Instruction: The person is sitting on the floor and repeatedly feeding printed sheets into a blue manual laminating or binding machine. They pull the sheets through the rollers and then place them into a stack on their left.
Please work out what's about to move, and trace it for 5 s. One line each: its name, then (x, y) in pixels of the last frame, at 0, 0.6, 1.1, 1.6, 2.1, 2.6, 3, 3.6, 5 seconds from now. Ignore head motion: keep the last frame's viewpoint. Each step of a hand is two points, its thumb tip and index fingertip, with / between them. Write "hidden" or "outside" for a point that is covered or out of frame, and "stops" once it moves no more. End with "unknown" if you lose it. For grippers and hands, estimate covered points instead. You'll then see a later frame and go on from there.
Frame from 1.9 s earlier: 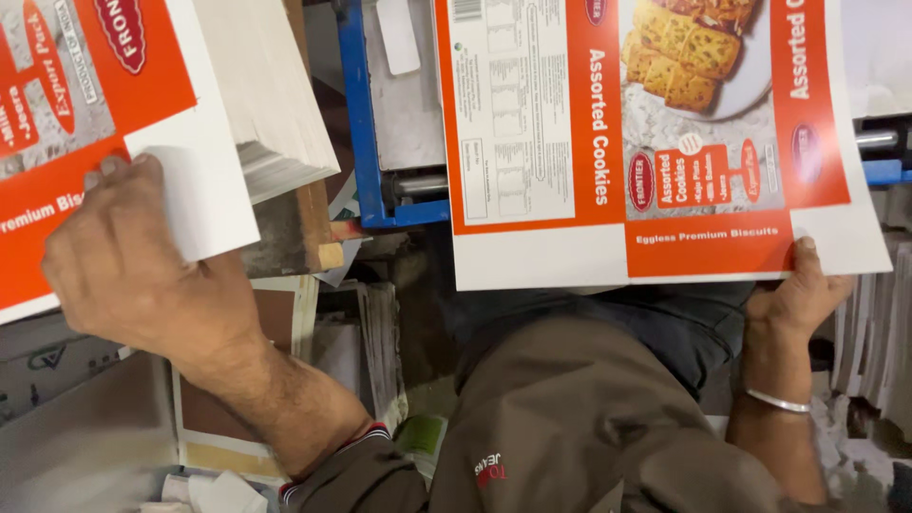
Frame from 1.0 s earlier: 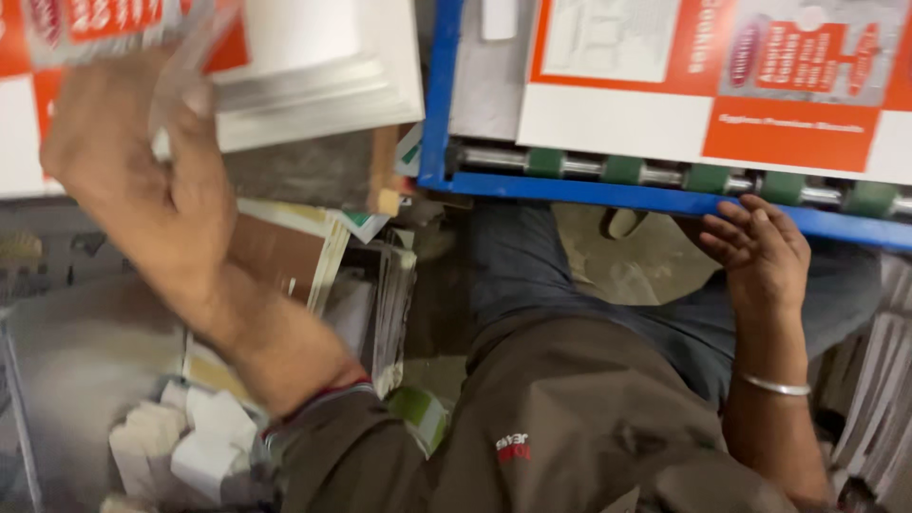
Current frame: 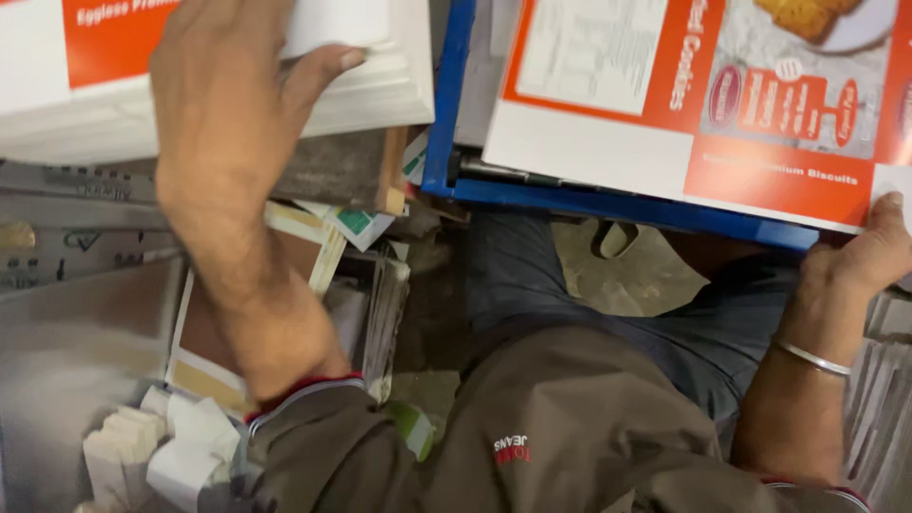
orange printed cookie box sheet: (712, 78) (766, 123) (811, 110) (822, 62) outside outside hidden hidden hidden
orange printed cookie box sheet: (114, 29) outside outside outside outside (407, 10) (597, 91) (737, 142) (721, 82)
left hand: (341, 65)/outside (309, 76)/(300, 48) (288, 76)/(282, 53) (297, 77)/(270, 63) (188, 38)/(171, 19) (650, 267)/(645, 185) (416, 155)/(359, 77) (306, 92)/(294, 57) (297, 62)/(277, 23)
right hand: (897, 196)/(880, 163) (863, 296)/(893, 268) (864, 297)/(908, 264) (786, 235)/(776, 226) (729, 225)/(713, 211) (647, 200)/(635, 159) (824, 194)/(855, 174) (850, 300)/(884, 278) (757, 235)/(742, 222)

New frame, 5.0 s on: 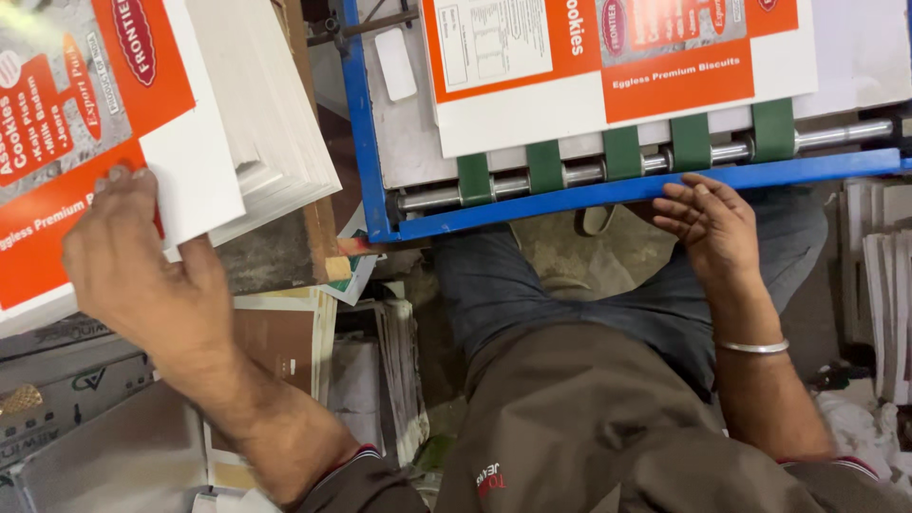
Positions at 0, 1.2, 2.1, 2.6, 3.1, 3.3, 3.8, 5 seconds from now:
orange printed cookie box sheet: (78, 114) (627, 65) (660, 93) (656, 59) (620, 47) (620, 47) hidden hidden
orange printed cookie box sheet: hidden (62, 123) (101, 143) (107, 164) (22, 249) (285, 192) (598, 103) (663, 94)
orange printed cookie box sheet: hidden hidden hidden hidden (124, 210) (124, 210) (124, 210) (122, 122)
left hand: (171, 212)/(141, 186) (220, 208)/(133, 157) (193, 222)/(156, 214) (199, 253)/(156, 214) (187, 267)/(116, 214) (485, 245)/(443, 188) (334, 287)/(259, 235) (187, 247)/(171, 218)
right hand: (704, 185)/(688, 175) (809, 120)/(841, 84) (841, 185)/(864, 150) (783, 140)/(763, 132) (692, 150)/(666, 134) (629, 200)/(589, 166) (801, 103)/(817, 63) (828, 165)/(842, 138)

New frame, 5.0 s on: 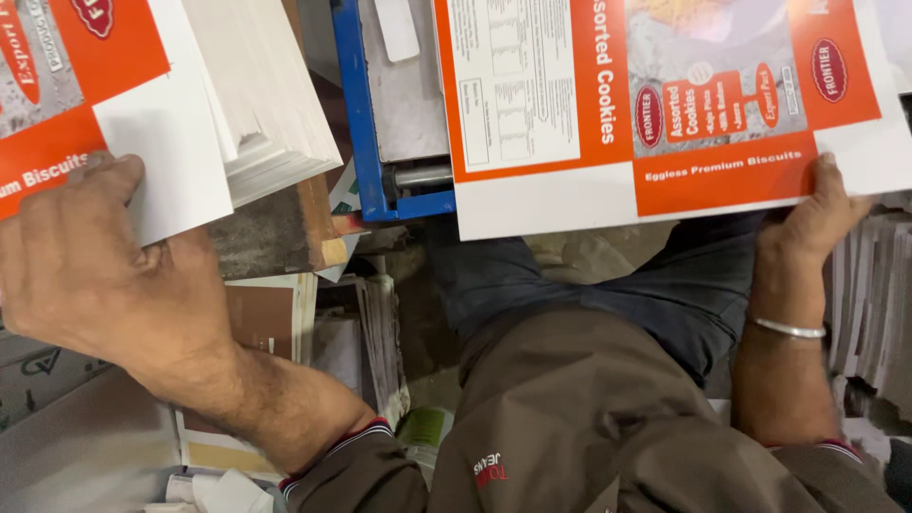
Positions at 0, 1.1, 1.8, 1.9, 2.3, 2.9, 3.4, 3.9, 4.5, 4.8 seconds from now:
orange printed cookie box sheet: (663, 78) (723, 21) hidden hidden hidden hidden hidden hidden hidden hidden
orange printed cookie box sheet: (71, 78) (253, 155) (659, 51) (661, 60) (651, 92) (658, 68) (630, 44) (630, 44) hidden hidden
orange printed cookie box sheet: hidden hidden (25, 101) (34, 105) (56, 93) (46, 77) (43, 81) outside (419, 111) (653, 64)
orange printed cookie box sheet: hidden hidden hidden hidden hidden hidden hidden (66, 88) (66, 88) (22, 66)
left hand: (154, 228)/(135, 194) (539, 240)/(518, 168) (174, 207)/(119, 156) (166, 208)/(126, 161) (160, 207)/(130, 177) (166, 204)/(132, 166) (158, 210)/(121, 177) (15, 212)/outside (437, 284)/(378, 206) (181, 181)/(110, 114)
right hand: (823, 157)/(839, 131) (593, 199)/(566, 142) (836, 114)/(859, 89) (839, 132)/(862, 101) (810, 231)/(836, 201) (810, 148)/(827, 124) (745, 164)/(727, 154) (669, 160)/(649, 146) (726, 101)/(733, 65) (817, 116)/(842, 86)

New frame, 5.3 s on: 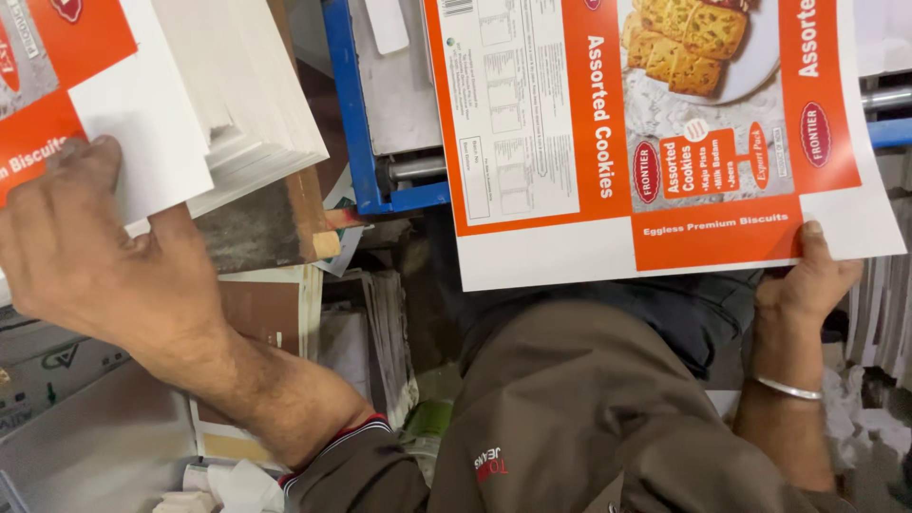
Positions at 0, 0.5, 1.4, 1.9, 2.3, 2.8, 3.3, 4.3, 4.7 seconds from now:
orange printed cookie box sheet: (648, 93) (658, 79) (635, 25) (635, 25) hidden hidden hidden hidden hidden
orange printed cookie box sheet: (57, 78) (51, 92) (39, 67) (121, 128) (485, 117) (653, 51) (662, 74) (621, 15) (621, 15)
orange printed cookie box sheet: hidden hidden (141, 112) (141, 112) (141, 112) outside (40, 102) (46, 58) (196, 78)
left hand: (159, 203)/(122, 181) (151, 212)/(128, 184) (62, 193)/(45, 159) (343, 165)/(306, 92) (416, 240)/(335, 165) (142, 169)/(112, 148) (163, 194)/(133, 174) (163, 205)/(115, 172) (104, 175)/(31, 120)
right hand: (810, 224)/(841, 193) (836, 139)/(854, 111) (738, 140)/(722, 132) (650, 132)/(601, 87) (775, 13)/outside (884, 77)/(859, 41) (873, 181)/(869, 143) (774, 125)/(762, 118) (709, 95)/(691, 79)

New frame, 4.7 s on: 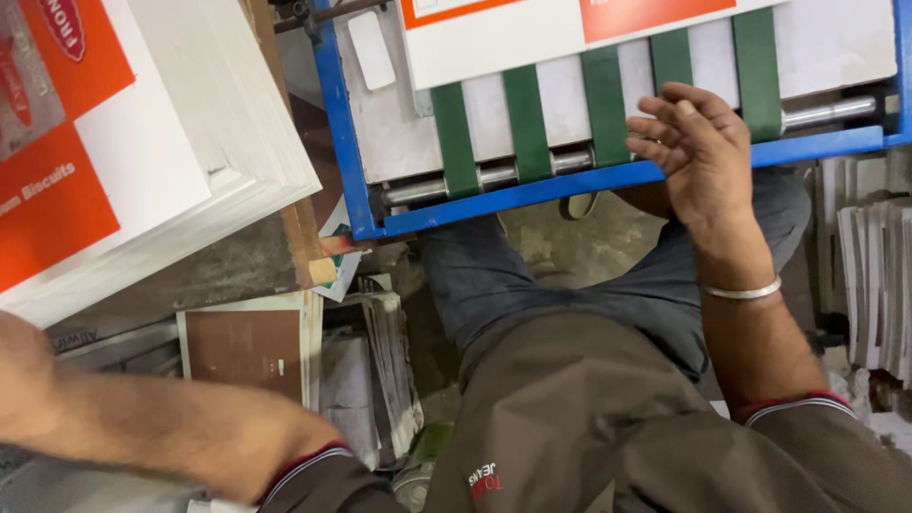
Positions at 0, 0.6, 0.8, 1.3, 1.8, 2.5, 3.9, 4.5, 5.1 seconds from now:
orange printed cookie box sheet: (193, 114) (353, 125) (568, 73) (658, 57) (636, 56) (624, 1) hidden hidden hidden
orange printed cookie box sheet: (57, 114) (57, 114) (57, 114) (41, 143) (41, 125) (8, 163) (645, 50) (632, 68) (603, 16)
orange printed cookie box sheet: hidden hidden hidden hidden hidden hidden (34, 113) (52, 118) (46, 116)
left hand: (108, 208)/(40, 162) (448, 303)/(399, 231) (269, 236)/(184, 179) (172, 240)/(144, 198) (167, 225)/(135, 201) (159, 239)/(125, 206) (162, 225)/(137, 174) (151, 244)/(141, 206) (175, 229)/(138, 200)
right hand: (686, 98)/(668, 84) (688, 72)/(694, 33) (787, 55)/(821, 10) (847, 157)/(867, 117) (825, 104)/(849, 65) (771, 112)/(756, 108) (860, 107)/(856, 77) (865, 146)/(861, 116) (756, 115)/(746, 107)

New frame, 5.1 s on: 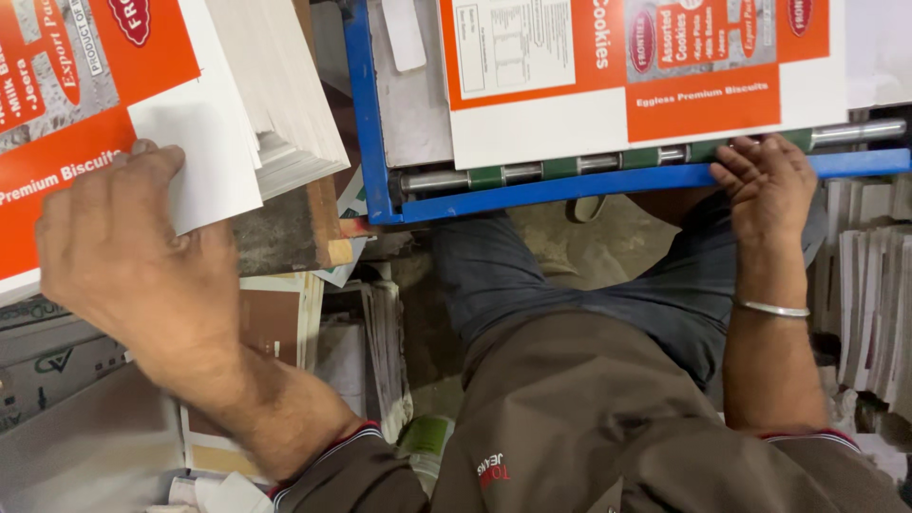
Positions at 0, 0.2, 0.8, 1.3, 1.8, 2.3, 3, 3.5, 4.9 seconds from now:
orange printed cookie box sheet: (78, 86) (70, 70) (125, 21) (433, 29) (675, 60) (649, 67) outside outside hidden
orange printed cookie box sheet: hidden hidden hidden (107, 127) (17, 117) outside outside outside (650, 105)
orange printed cookie box sheet: hidden hidden hidden hidden hidden hidden (134, 80) (134, 80) outside
left hand: (203, 209)/(171, 178) (189, 215)/(144, 164) (245, 208)/(217, 153) (375, 291)/(324, 213) (217, 191)/(198, 157) (213, 209)/(204, 176) (82, 238)/(29, 185) (61, 190)/(70, 187) (166, 201)/(164, 160)
right hand: (775, 139)/(765, 130) (764, 148)/(755, 138) (639, 178)/(613, 137) (725, 114)/(741, 78) (828, 200)/(862, 167) (820, 188)/(845, 159) (699, 188)/(682, 182) (655, 164)/(629, 145) (830, 240)/(855, 211)

